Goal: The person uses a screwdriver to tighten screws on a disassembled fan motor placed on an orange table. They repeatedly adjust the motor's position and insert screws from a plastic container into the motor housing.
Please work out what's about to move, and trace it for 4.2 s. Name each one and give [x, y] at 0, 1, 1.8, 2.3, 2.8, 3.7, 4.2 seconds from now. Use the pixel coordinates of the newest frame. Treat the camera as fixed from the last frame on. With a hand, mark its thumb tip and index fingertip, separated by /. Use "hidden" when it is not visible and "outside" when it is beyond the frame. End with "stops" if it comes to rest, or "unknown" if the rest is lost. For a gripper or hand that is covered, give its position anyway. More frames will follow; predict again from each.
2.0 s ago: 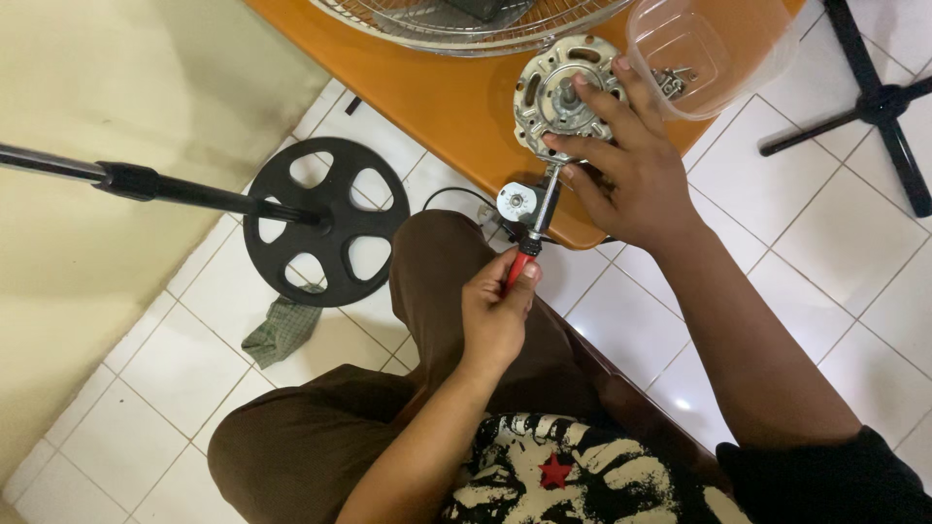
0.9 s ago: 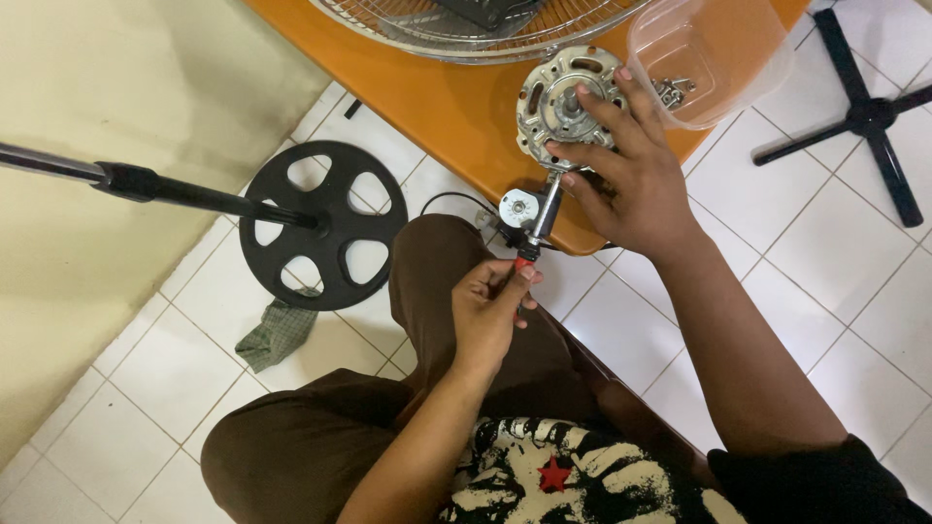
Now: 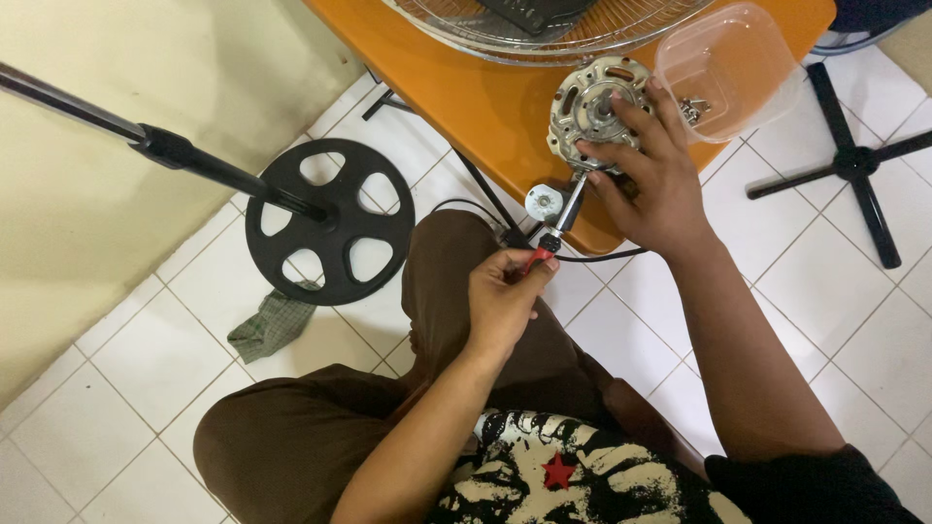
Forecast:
left hand: [552, 262]/[546, 263] [558, 270]/[544, 260] [543, 260]/[547, 266] [537, 254]/[554, 263] [559, 278]/[537, 266] [530, 265]/[553, 270] [557, 271]/[545, 274]
right hand: [594, 178]/[586, 150] [595, 181]/[588, 154] [595, 181]/[587, 153] [595, 181]/[588, 154] [593, 186]/[594, 162] [591, 185]/[592, 173] [590, 188]/[593, 174]

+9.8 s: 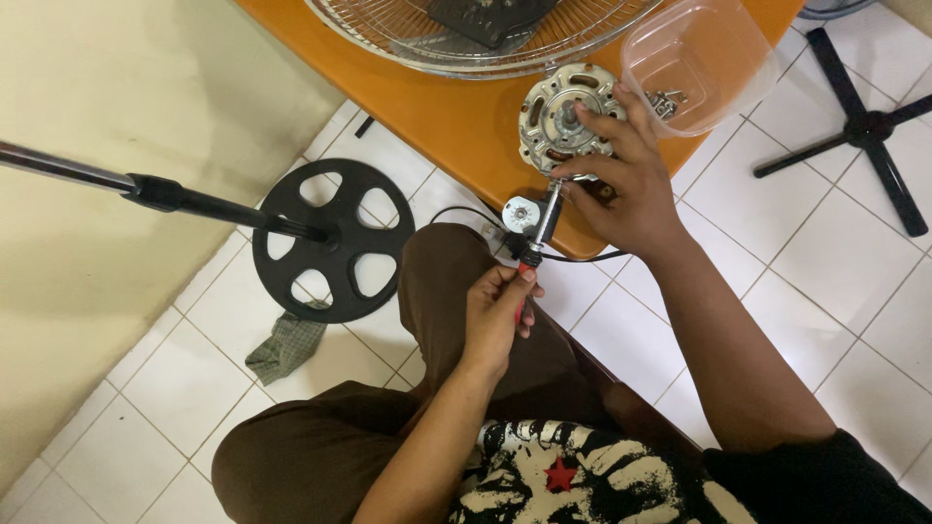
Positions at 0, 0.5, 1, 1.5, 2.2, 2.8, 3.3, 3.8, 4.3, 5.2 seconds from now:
right hand: [566, 191]/[562, 173] [566, 190]/[562, 173] [567, 192]/[563, 175] [567, 192]/[562, 175] [566, 192]/[563, 177] [565, 192]/[562, 177] [565, 194]/[562, 178] [566, 194]/[560, 179] [564, 195]/[557, 184] [570, 199]/[559, 192]

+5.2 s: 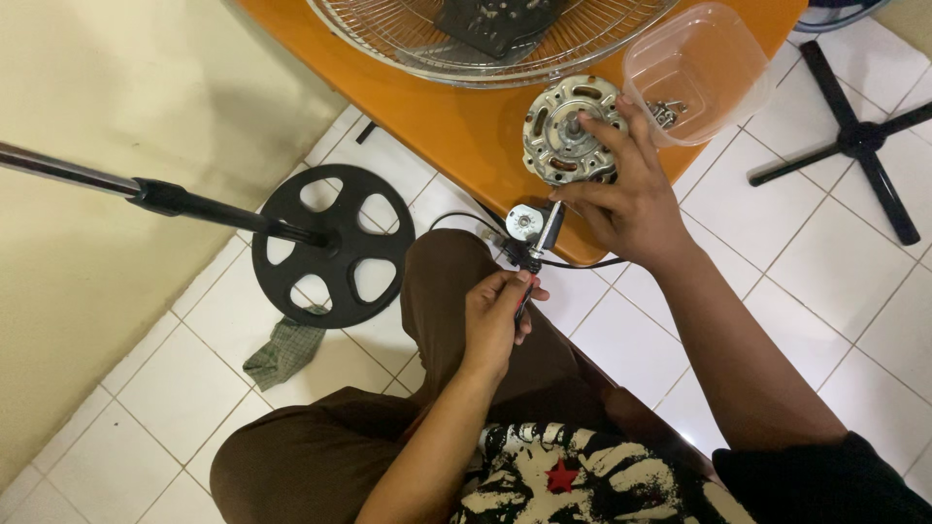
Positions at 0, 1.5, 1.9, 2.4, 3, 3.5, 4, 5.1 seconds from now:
red and black screwdriver: [530, 266] [529, 269] [526, 269] [534, 274] [553, 288] [555, 289] [556, 291] [586, 246]
small metal screw: hidden hidden hidden [569, 205] [610, 214] [620, 209] [633, 204] [674, 172]
left hand: [522, 272]/[535, 286] [522, 275]/[534, 288] [519, 274]/[533, 288] [525, 284]/[538, 295] [543, 299]/[549, 311] [544, 300]/[551, 310] [547, 303]/[550, 314] [577, 260]/[575, 271]
right hand: [570, 203]/[559, 196] [574, 201]/[560, 197] [572, 200]/[560, 194] [579, 206]/[569, 204] [617, 219]/[609, 205] [627, 223]/[627, 176] [648, 208]/[636, 195] [688, 174]/[678, 165]

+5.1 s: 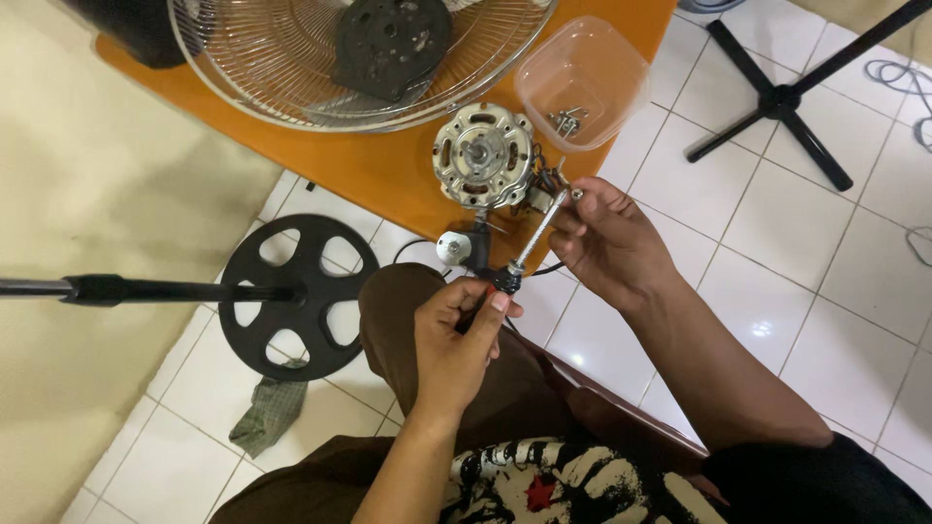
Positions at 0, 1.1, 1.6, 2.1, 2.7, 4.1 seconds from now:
red and black screwdriver: [508, 279] [522, 117] [525, 117] [483, 169] [395, 297] [429, 305]
round metal fan motor: [484, 154] [498, 129] [497, 122] [495, 146] [472, 199] [446, 189]
left hand: [501, 295]/[504, 304] [528, 139]/[502, 127] [531, 140]/[505, 118] [484, 194]/[460, 174] [400, 315]/[386, 302] [427, 319]/[433, 314]
right hand: [590, 194]/[578, 187] [578, 74]/[570, 73] [576, 64]/[571, 55] [615, 64]/[614, 48] [477, 229]/[468, 212] [461, 256]/[439, 204]

